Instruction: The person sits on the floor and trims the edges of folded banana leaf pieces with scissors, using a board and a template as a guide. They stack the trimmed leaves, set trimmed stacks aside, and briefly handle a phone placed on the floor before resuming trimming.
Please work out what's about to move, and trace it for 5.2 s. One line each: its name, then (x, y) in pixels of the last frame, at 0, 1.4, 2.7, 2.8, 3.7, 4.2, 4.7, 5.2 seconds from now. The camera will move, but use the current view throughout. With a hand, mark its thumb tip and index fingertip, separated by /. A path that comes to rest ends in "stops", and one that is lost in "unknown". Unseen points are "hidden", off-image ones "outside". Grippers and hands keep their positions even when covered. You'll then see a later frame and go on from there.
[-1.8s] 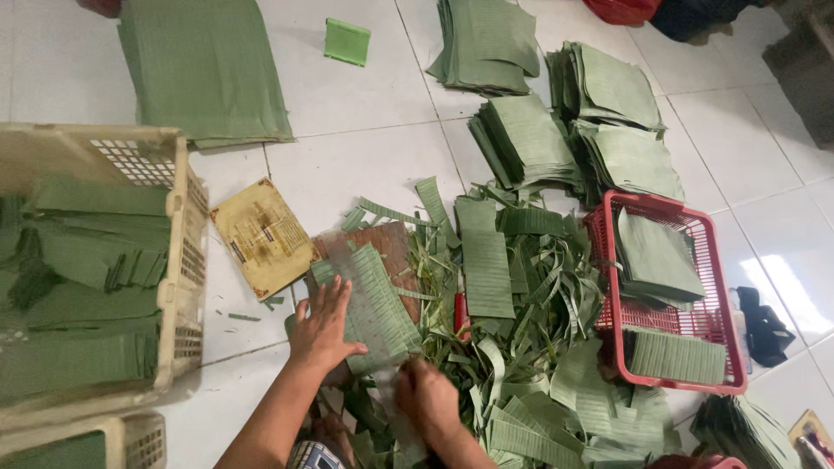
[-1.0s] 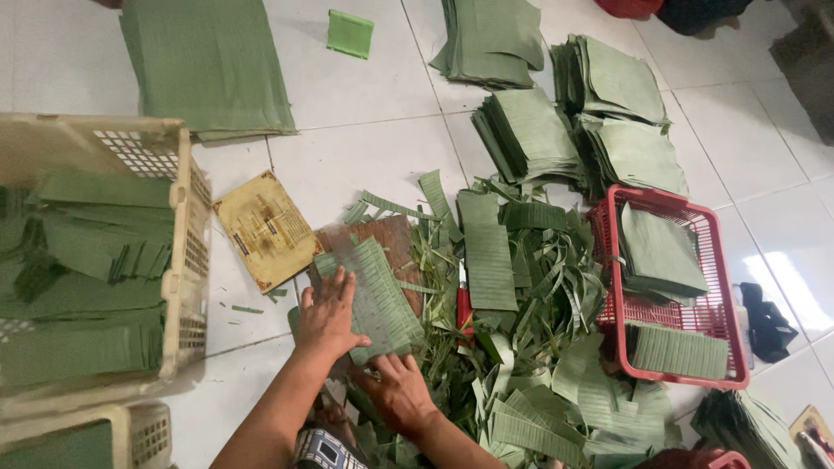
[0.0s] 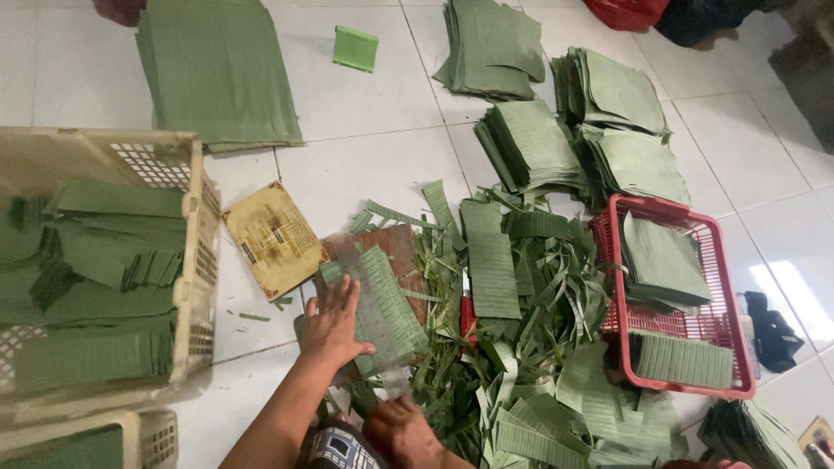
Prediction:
red-handled knife: (467, 305) (483, 324) (425, 370) (425, 370) (428, 373) (426, 372) (430, 369) (500, 324)
left hand: (373, 353)/(354, 281) (372, 350)/(354, 280) (359, 322)/(353, 280) (365, 331)/(353, 281) (369, 347)/(354, 280) stops
right hand: (376, 432)/(370, 424) (463, 348)/(466, 344) (407, 390)/(418, 392) (407, 390)/(418, 391) (409, 389)/(421, 391) (406, 390)/(419, 394) (415, 384)/(428, 384) (487, 330)/(482, 332)

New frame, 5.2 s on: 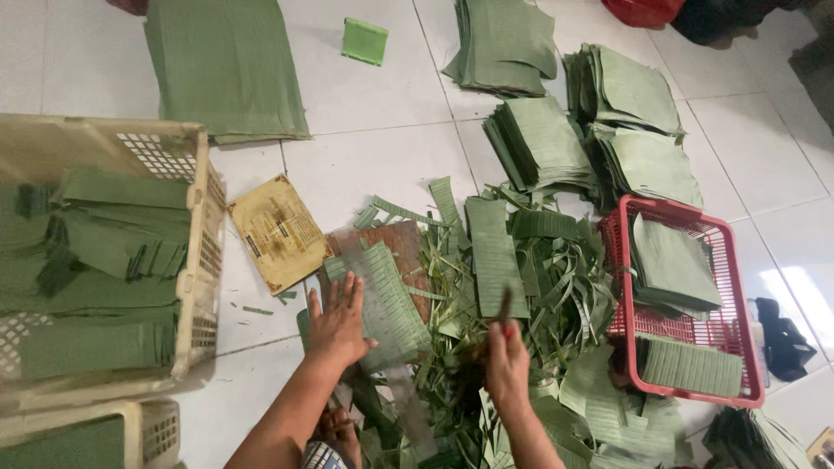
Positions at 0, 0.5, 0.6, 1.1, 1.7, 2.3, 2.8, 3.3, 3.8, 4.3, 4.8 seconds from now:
red-handled knife: (504, 323) (441, 331) (415, 291) (309, 230) (476, 233) (427, 378) (425, 382) (473, 324) (456, 320) (431, 355) (429, 355)
yellow template card: (280, 233) (280, 233) (280, 233) (277, 240) (371, 151) stops
stack of banana leaf strips: (379, 306) (380, 306) (378, 304) (386, 282) (386, 307) (381, 305) stops
left hand: (373, 344)/(356, 277) (376, 347)/(358, 278) (378, 347)/(359, 278) (383, 349)/(366, 292) (382, 350)/(363, 282) (376, 344)/(357, 276) stops
right hand: (490, 329)/(486, 331) (420, 342)/(430, 338) (400, 313)/(405, 309) (305, 259)/(313, 262) (452, 250)/(451, 245) (409, 390)/(419, 392) (410, 393)/(422, 382) (461, 343)/(465, 329) (450, 336)/(455, 338) (409, 384)/(429, 378) (409, 386)/(426, 377)

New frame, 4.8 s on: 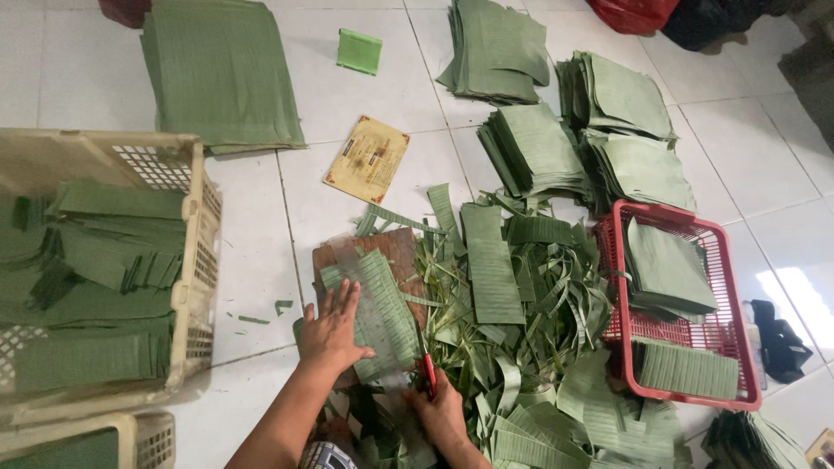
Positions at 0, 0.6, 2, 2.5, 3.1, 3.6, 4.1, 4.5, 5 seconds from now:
red-handled knife: (427, 362) (428, 362) (425, 362) (426, 357) (380, 293) (379, 290) (439, 356) (430, 373) (430, 374)
right hand: (407, 394)/(424, 384) (407, 392)/(423, 382) (405, 392)/(424, 385) (406, 386)/(424, 373) (377, 311)/(390, 308) (374, 313)/(378, 315) (422, 373)/(433, 368) (412, 399)/(427, 388) (410, 400)/(426, 391)

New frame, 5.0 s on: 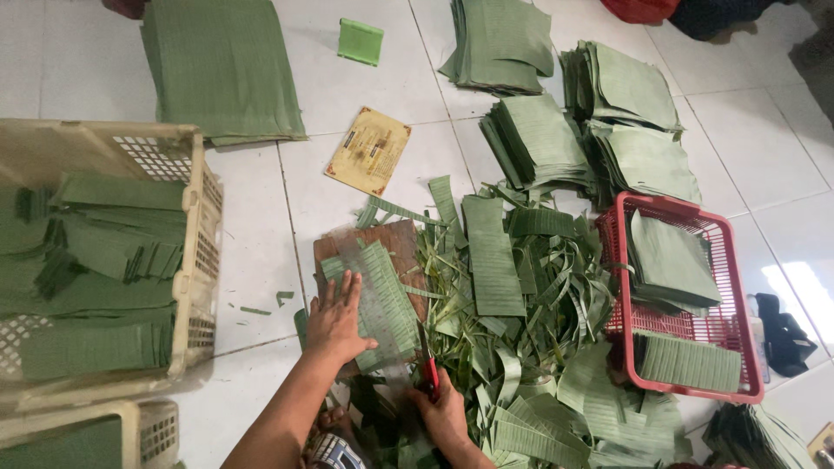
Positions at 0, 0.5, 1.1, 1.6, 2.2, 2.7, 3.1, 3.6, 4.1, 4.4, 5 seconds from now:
red-handled knife: (431, 366) (431, 366) (438, 360) (415, 296) (381, 281) (388, 275) (388, 279) (374, 273) (399, 338) (422, 395) (377, 275)
right hand: (412, 392)/(428, 382) (411, 391)/(428, 385) (426, 377)/(435, 373) (409, 317)/(420, 314) (378, 302)/(391, 299) (386, 291)/(395, 288) (386, 295)/(401, 289) (371, 293)/(382, 287) (397, 360)/(405, 356) (420, 420)/(433, 409) (374, 290)/(389, 287)

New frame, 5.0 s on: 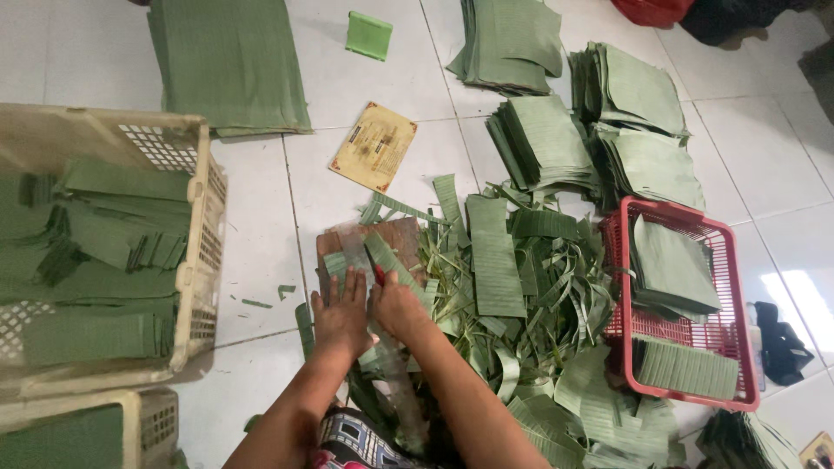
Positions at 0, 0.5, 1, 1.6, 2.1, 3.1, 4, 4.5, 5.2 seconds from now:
red-handled knife: (378, 271) (390, 306) (426, 391) (373, 266) (410, 376) (400, 346) (411, 431) stops
clear plastic ruler: (384, 341) (376, 327) (384, 334) (382, 336) (384, 333) (382, 333) (379, 324) stops
bunch of banana leaf offcuts: (395, 264) (395, 264) (395, 264) (395, 264) (395, 264) (395, 264) (403, 291) (401, 284) (400, 282)
right hand: (375, 286)/(390, 283) (388, 323)/(401, 318) (421, 406)/(433, 393) (371, 279)/(385, 276) (409, 400)/(423, 389) (399, 363)/(412, 354) (384, 287)/(403, 272) (381, 286)/(408, 268) (381, 303)/(409, 270)

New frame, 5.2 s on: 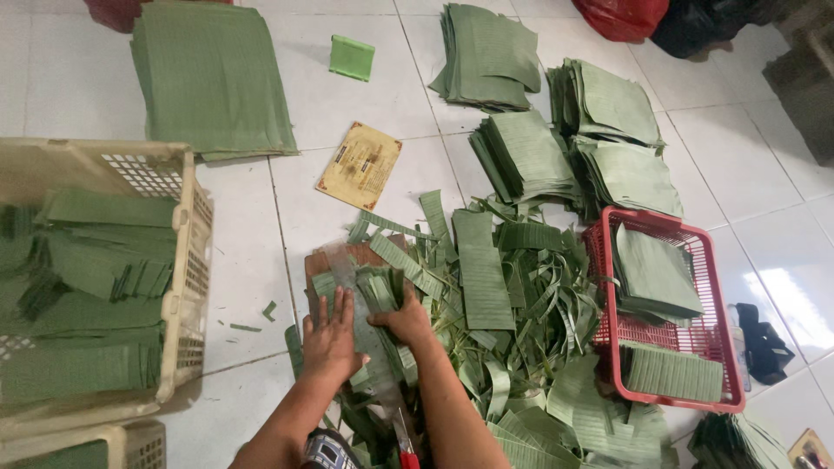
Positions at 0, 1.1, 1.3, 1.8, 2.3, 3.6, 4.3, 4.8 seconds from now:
clear plastic ruler: (371, 343) (370, 344) (370, 344) (366, 344) (367, 344) (369, 324) (439, 309) (439, 309)
bunch of banana leaf offcuts: (386, 306) (382, 294) (376, 291) (371, 289) (370, 289) hidden hidden hidden
left hand: (366, 360)/(346, 290) (365, 360)/(346, 290) (365, 360)/(345, 291) (363, 362)/(343, 291) (363, 361)/(343, 291) (366, 358)/(342, 282) (372, 367)/(337, 292) (371, 369)/(329, 294)
right hand: (372, 320)/(399, 285) (374, 306)/(385, 275) (368, 304)/(380, 263) (365, 304)/(365, 259) (366, 305)/(367, 258) (388, 380)/(386, 338) (359, 319)/(387, 298) (352, 330)/(383, 298)

